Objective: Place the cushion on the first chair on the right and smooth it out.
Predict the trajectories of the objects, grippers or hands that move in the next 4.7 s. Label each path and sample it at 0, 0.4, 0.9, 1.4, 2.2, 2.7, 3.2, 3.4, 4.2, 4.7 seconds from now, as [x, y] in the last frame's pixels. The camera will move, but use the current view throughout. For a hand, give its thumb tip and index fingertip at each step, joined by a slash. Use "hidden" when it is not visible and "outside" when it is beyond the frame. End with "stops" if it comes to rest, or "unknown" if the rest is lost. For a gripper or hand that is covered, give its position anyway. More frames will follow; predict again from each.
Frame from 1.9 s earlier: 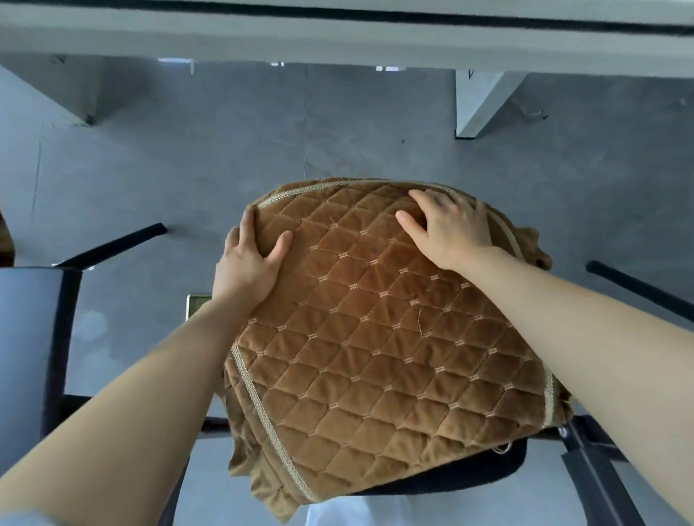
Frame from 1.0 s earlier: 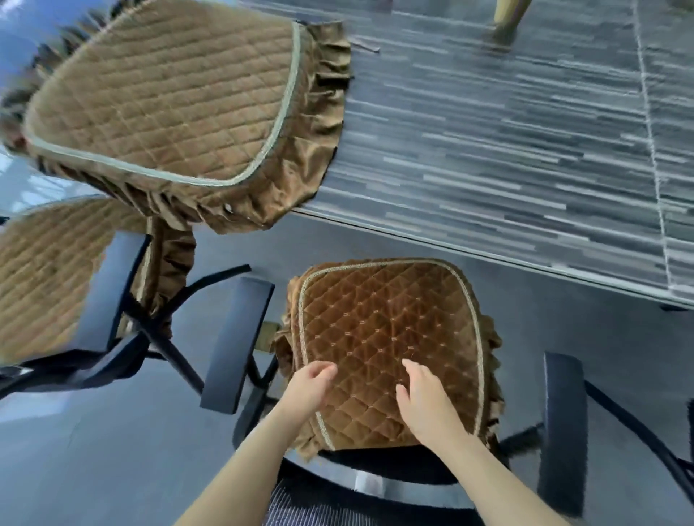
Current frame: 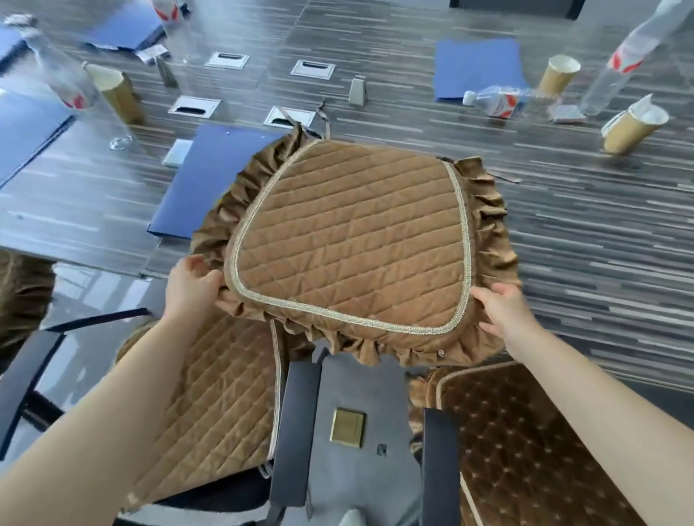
brown quilted ruffled cushion: [356, 239] [354, 239] [384, 274] [599, 487] hidden hidden hidden hidden outside outside
left hand: [218, 274]/[204, 260] [238, 251]/[227, 250] [256, 282]/[245, 278] outside unknown
right hand: [470, 286]/[482, 286] [447, 279]/[456, 282] [543, 332]/[548, 312] outside unknown

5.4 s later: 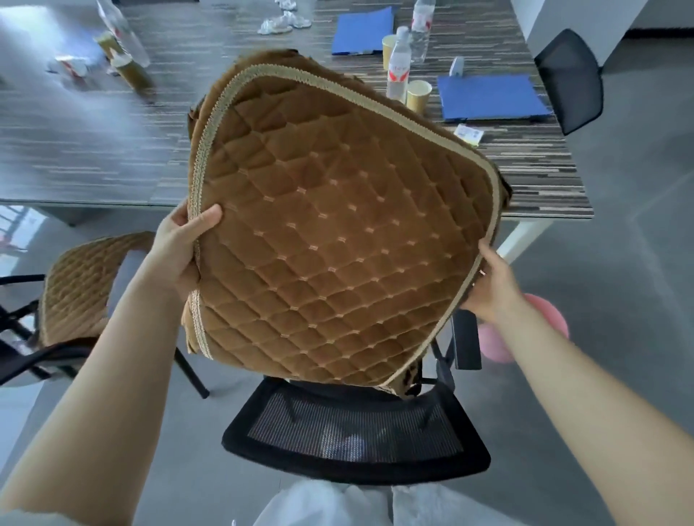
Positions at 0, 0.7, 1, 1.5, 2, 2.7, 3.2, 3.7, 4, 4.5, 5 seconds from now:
brown quilted ruffled cushion: [336, 226] [354, 279] [354, 306] [349, 300] [352, 316] [351, 314] [350, 315] [354, 320] [356, 323] [352, 318] [360, 339]
left hand: [220, 211]/[227, 202] [271, 305]/[269, 288] [296, 329]/[285, 321] [294, 318]/[281, 310] [295, 333]/[286, 323] [330, 324]/[315, 309] [329, 325]/[313, 310] [320, 283]/[306, 273] [318, 283]/[306, 273] [303, 297]/[277, 301] [313, 317]/[290, 308]
right hand: [475, 240]/[455, 249] [433, 287]/[435, 294] [422, 299]/[425, 302] [405, 279]/[420, 260] [405, 338]/[428, 335] [376, 328]/[393, 312] [379, 321]/[394, 308] [364, 274]/[369, 262] [364, 275]/[369, 263] [384, 283]/[409, 276] [403, 315]/[431, 308]

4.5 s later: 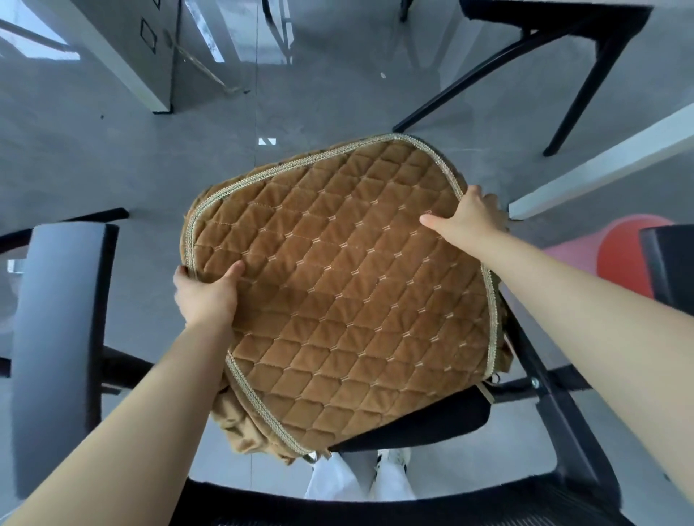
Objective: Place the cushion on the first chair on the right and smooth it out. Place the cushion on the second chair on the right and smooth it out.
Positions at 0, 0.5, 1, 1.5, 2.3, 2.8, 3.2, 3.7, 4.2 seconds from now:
brown quilted ruffled cushion: [349, 291] [365, 328] [367, 341] [363, 331] [357, 334] [361, 327] [389, 275] stops
left hand: [238, 258]/[180, 264] [266, 300]/[210, 282] [254, 268]/[219, 279] [250, 228]/[224, 230] [250, 227]/[226, 217] [262, 310]/[222, 275] outside/[212, 487] unknown
right hand: [420, 216]/[471, 196] [462, 286]/[520, 267] [483, 247]/[515, 209] [483, 224]/[505, 211] [484, 230]/[489, 202] [469, 272]/[494, 241] outside/[392, 456] unknown

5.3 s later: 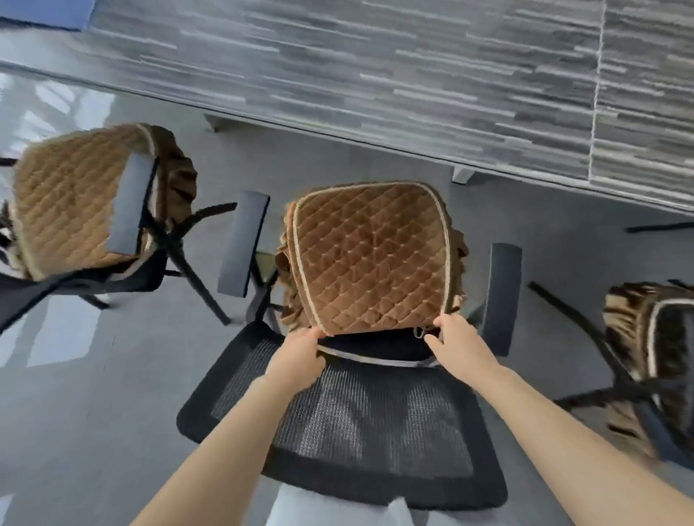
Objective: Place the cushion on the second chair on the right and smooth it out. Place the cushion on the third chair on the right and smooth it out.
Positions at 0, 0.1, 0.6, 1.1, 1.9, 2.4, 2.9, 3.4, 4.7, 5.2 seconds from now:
brown quilted ruffled cushion: [372, 258] [372, 258] [371, 251] [370, 254] [371, 276] [370, 288] [371, 300] [374, 296] [389, 253] [389, 253]
left hand: [320, 354]/[322, 334] [307, 335]/[309, 322] [336, 321]/[338, 283] [334, 333]/[344, 287] [315, 225]/[305, 211] [330, 214]/[317, 195] [328, 228]/[310, 206] [327, 225]/[306, 207] outside outside
right hand: [427, 335]/[435, 324] [420, 330]/[429, 321] [421, 322]/[421, 286] [428, 317]/[420, 286] [420, 236]/[434, 226] [416, 220]/[441, 217] [433, 245]/[461, 257] [434, 240]/[461, 249] [111, 411]/[129, 354] outside

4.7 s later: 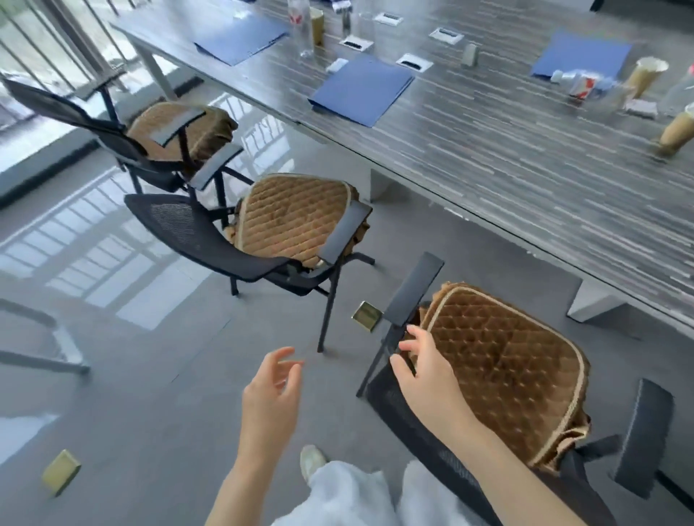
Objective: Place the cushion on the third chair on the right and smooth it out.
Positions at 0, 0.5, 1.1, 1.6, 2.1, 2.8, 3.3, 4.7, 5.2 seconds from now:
brown quilted ruffled cushion: [295, 219] [295, 219] [295, 219] [295, 219] [295, 219] [304, 235] [299, 240] [277, 247] [277, 248]
left hand: [297, 367]/[300, 352] [116, 330]/[115, 316] [160, 192]/[162, 185] [201, 164]/[205, 159] [232, 201]/[239, 194] [254, 256]/[275, 226] [236, 251]/[268, 234] [244, 211]/[236, 210] [278, 192]/[277, 184]
right hand: [391, 351]/[404, 322] [218, 310]/[234, 287] [225, 171]/[238, 161] [252, 141]/[268, 137] [272, 197]/[290, 195] [298, 259]/[304, 228] [281, 265]/[289, 244] [308, 251]/[328, 258] [337, 221]/[344, 217]

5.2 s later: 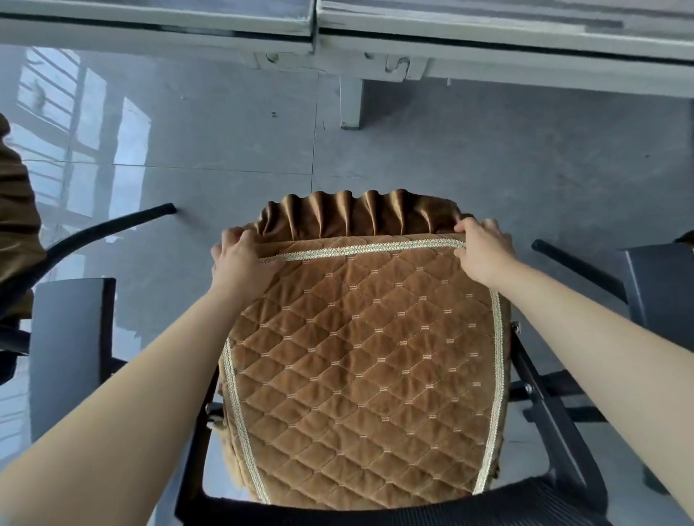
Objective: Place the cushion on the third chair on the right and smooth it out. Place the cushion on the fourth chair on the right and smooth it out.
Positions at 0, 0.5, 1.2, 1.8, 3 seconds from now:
brown quilted ruffled cushion: [363, 369] [365, 320] [361, 339] [358, 378] hidden
left hand: [281, 257]/[256, 233] [261, 204]/[248, 190] [264, 229]/[236, 224] [274, 375]/[243, 336] unknown
right hand: [459, 249]/[459, 228] [467, 192]/[461, 173] [466, 234]/[468, 209] [459, 331]/[477, 287] unknown

